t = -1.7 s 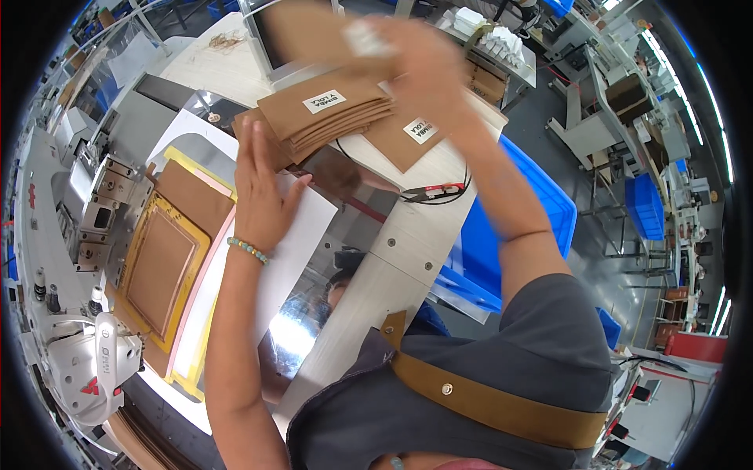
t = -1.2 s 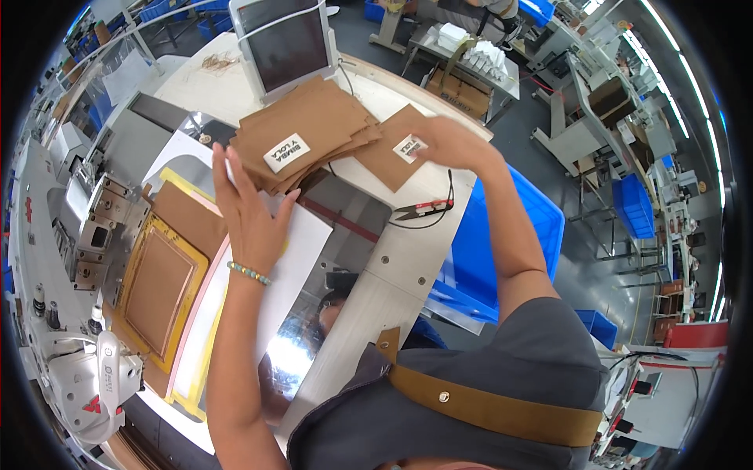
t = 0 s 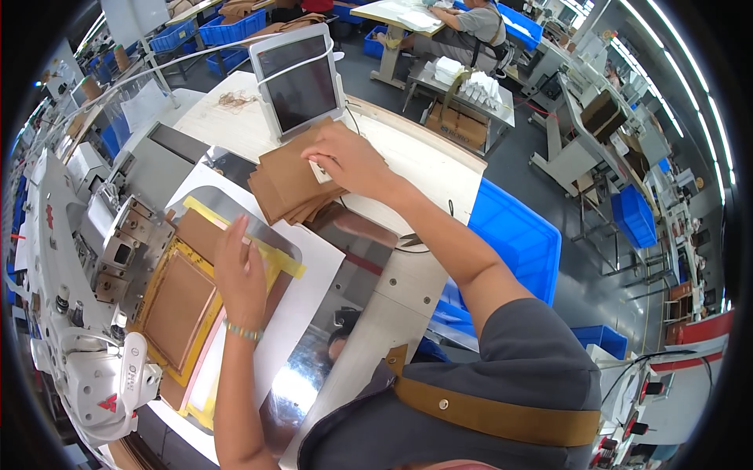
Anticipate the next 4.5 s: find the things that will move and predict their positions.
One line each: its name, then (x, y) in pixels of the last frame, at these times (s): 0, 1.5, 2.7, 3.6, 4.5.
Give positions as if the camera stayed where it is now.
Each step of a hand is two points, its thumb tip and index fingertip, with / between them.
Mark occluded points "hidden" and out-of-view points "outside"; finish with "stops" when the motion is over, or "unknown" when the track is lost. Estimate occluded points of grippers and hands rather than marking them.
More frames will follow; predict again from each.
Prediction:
brown fabric patch with white label: (300, 172) (184, 327) (174, 316) (177, 298) (175, 291)
left hand: (256, 247)/(249, 222) (182, 450)/(183, 432) (162, 364)/(159, 350) (154, 359)/(142, 338) (140, 350)/(140, 330)
right hand: (314, 159)/(307, 160) (207, 275)/(202, 270) (179, 310)/(171, 315) (185, 348)/(179, 360) (182, 350)/(179, 356)

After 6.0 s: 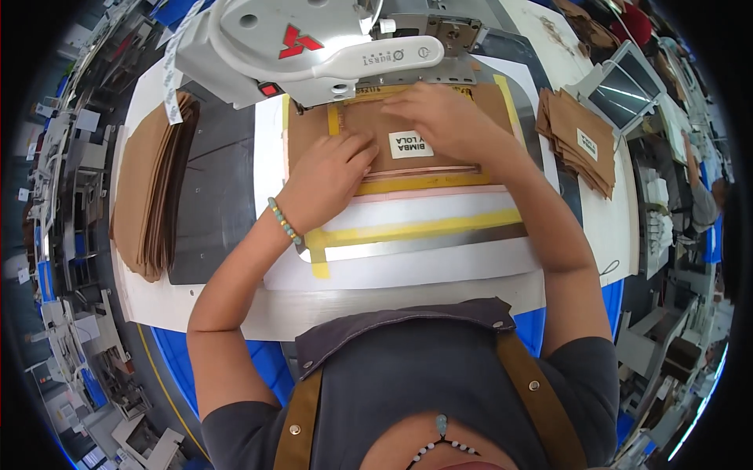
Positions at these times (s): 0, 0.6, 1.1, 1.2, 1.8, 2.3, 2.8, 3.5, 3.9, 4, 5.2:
brown fabric patch with white label: (406, 135) (392, 133) (373, 133) (373, 132) (357, 134) (363, 134) (345, 137) (324, 132) (323, 136) (324, 134) (324, 117)
left hand: (359, 174)/(371, 156) (361, 162)/(373, 128) (356, 160)/(372, 125) (355, 160)/(371, 125) (350, 152)/(363, 120) (393, 153)/(415, 129) (383, 146)/(399, 122) (348, 187)/(364, 157) (352, 200)/(370, 163) (351, 197)/(370, 163) (353, 178)/(370, 148)
right hand: (413, 121)/(386, 114) (467, 141)/(448, 117) (447, 142)/(432, 119) (446, 141)/(431, 119) (440, 142)/(428, 125) (445, 137)/(429, 116) (426, 138)/(411, 114) (426, 155)/(408, 137) (406, 171)/(384, 158) (409, 171)/(388, 157) (457, 107)/(447, 98)

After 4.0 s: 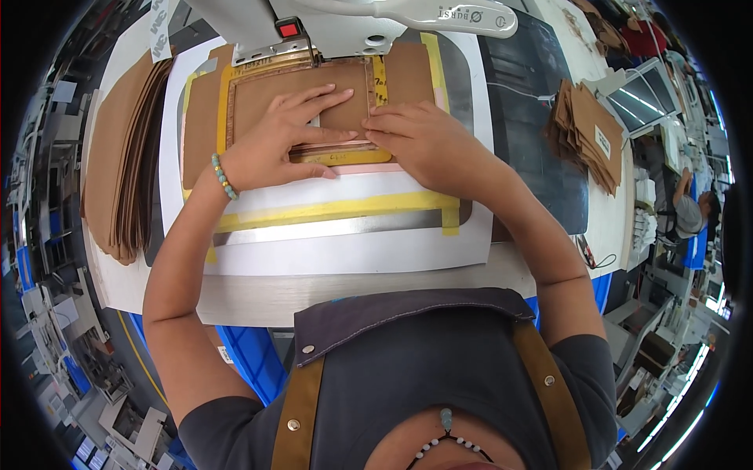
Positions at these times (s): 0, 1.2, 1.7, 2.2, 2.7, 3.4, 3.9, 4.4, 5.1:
brown fabric patch with white label: (300, 105) (301, 86) (301, 70) (303, 69) (303, 61) (303, 61) (359, 52) hidden hidden
brown fabric panel: (408, 75) (408, 75) (408, 75) (408, 75) (408, 75) (508, 76) (518, 71) hidden hidden
left hand: (328, 178)/(351, 139) (331, 155)/(352, 122) (334, 117)/(349, 89) (312, 81)/(316, 67) (192, 80)/(193, 64) (229, 71)/(225, 61) (268, 50)/(269, 36) (284, 35)/(289, 22) (243, 68)/(243, 55)
right hand: (396, 149)/(372, 132) (457, 80)/(445, 70) (456, 82)/(443, 72) (451, 86)/(440, 76) (466, 100)/(454, 88) (362, 146)/(358, 140) (362, 148)/(361, 142) (365, 147)/(364, 141) (363, 142)/(360, 138)

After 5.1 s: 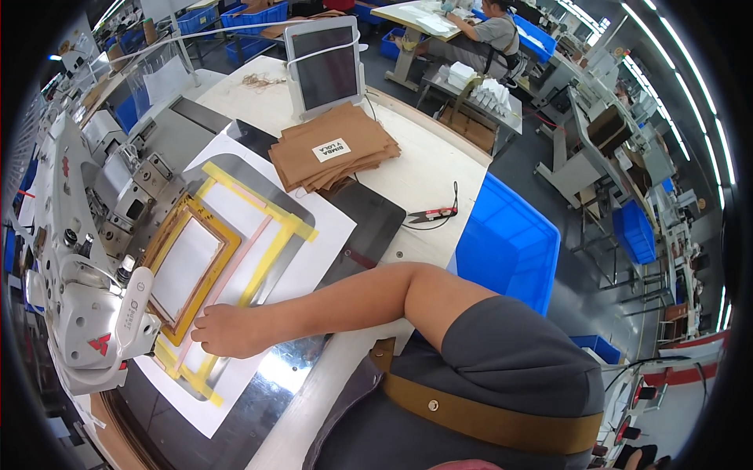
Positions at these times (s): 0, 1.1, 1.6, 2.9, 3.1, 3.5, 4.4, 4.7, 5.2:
left hand: (139, 356)/(132, 346) (164, 467)/(155, 462) (204, 385)/(179, 368) (212, 349)/(182, 329) (209, 348)/(181, 329) (208, 348)/(180, 331) (207, 347)/(178, 331) (121, 393)/(108, 385) (110, 417)/(110, 417)
right hand: (223, 346)/(221, 345) (219, 348)/(219, 345) (213, 330)/(210, 330) (189, 292)/(189, 288) (187, 260)/(185, 255) (224, 237)/(226, 236) (195, 289)/(183, 310) (218, 240)/(204, 253) (238, 222)/(227, 233)

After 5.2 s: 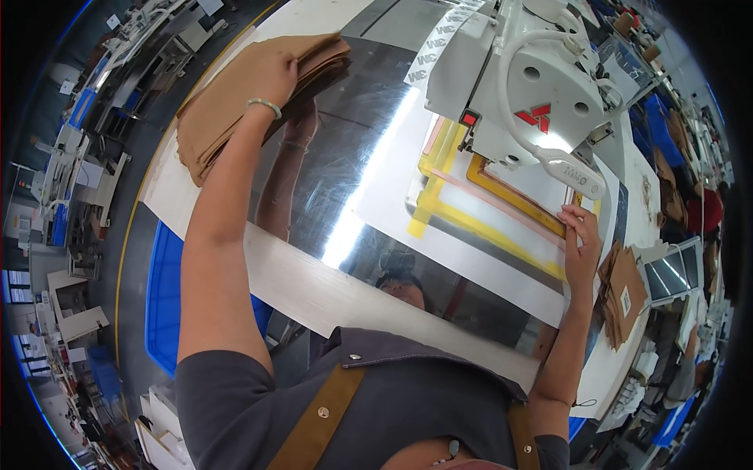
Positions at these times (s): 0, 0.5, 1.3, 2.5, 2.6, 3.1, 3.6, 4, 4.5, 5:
brown fabric panel: (241, 94) (311, 101) (373, 125) (391, 132) (394, 133) (398, 136) (480, 174) (520, 177) (530, 183) (535, 185)
brown fabric panel: hidden hidden (290, 131) (311, 114) (318, 114) (320, 110) (371, 120) (377, 124) (406, 153) (406, 153)
left hand: (295, 62)/(294, 61) (355, 146)/(355, 143) (317, 84)/(319, 63) (300, 158)/(313, 142) (314, 157)/(327, 142) (303, 156)/(312, 143) (381, 158)/(394, 149) (384, 140)/(393, 131) (435, 195)/(452, 166) (423, 188)/(438, 158)
right hand: (572, 226)/(563, 216) (501, 230)/(491, 212) (444, 187)/(440, 175) (450, 196)/(449, 189) (454, 199)/(454, 193) (463, 206)/(463, 202) (538, 243)/(538, 239) (580, 260)/(579, 255) (581, 265)/(587, 252) (563, 270)/(580, 250)

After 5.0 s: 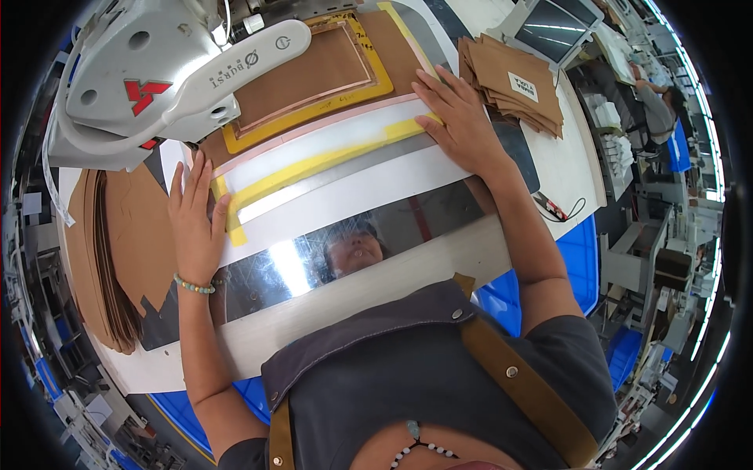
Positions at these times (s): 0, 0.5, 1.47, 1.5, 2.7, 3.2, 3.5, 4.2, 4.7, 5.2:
brown fabric panel: (304, 82) (297, 83) (289, 93) (399, 59) stops
brown fabric patch with white label: (515, 81) (515, 81) (515, 81) (515, 81) (279, 87) (274, 87) (287, 85) (303, 76) (303, 71) (290, 97)
left hand: (222, 195)/(208, 160) (224, 196)/(212, 161) (207, 203)/(198, 174) (210, 204)/(201, 175) (195, 183)/(200, 162) (213, 118)/(217, 98) (218, 120)/(224, 97) (212, 119)/(217, 88) (203, 103)/(209, 84) (201, 135)/(202, 115)
right hand: (419, 119)/(420, 84) (421, 121)/(416, 86) (413, 119)/(407, 89) (423, 115)/(418, 87) (289, 76)/(275, 76) (288, 81)/(287, 80) (284, 101)/(263, 104) (277, 114)/(251, 126) (273, 111)/(248, 123) (267, 102)/(244, 110)

